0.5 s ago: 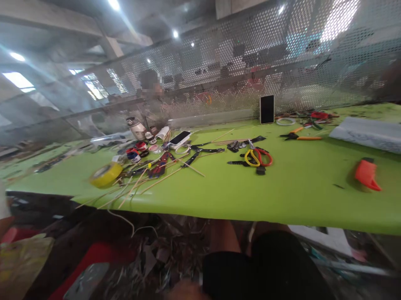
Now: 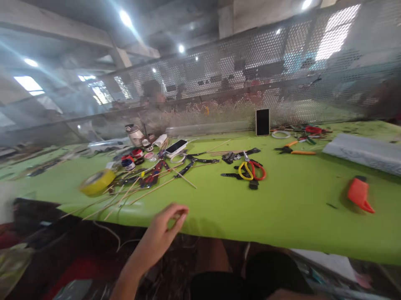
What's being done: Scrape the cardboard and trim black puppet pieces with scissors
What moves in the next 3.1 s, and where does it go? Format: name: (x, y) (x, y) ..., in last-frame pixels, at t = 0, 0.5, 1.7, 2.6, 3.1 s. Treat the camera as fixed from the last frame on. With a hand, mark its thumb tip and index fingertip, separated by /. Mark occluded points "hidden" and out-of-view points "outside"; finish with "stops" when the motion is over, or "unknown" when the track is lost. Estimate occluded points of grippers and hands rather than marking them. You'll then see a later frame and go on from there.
scissors with yellow and red handles: (250, 168) (250, 168) (240, 171) (243, 156) (245, 156)
left hand: (187, 216)/(190, 212) (238, 157)/(237, 158) (231, 160)/(229, 159) (239, 152)/(236, 149) (237, 155)/(235, 155)

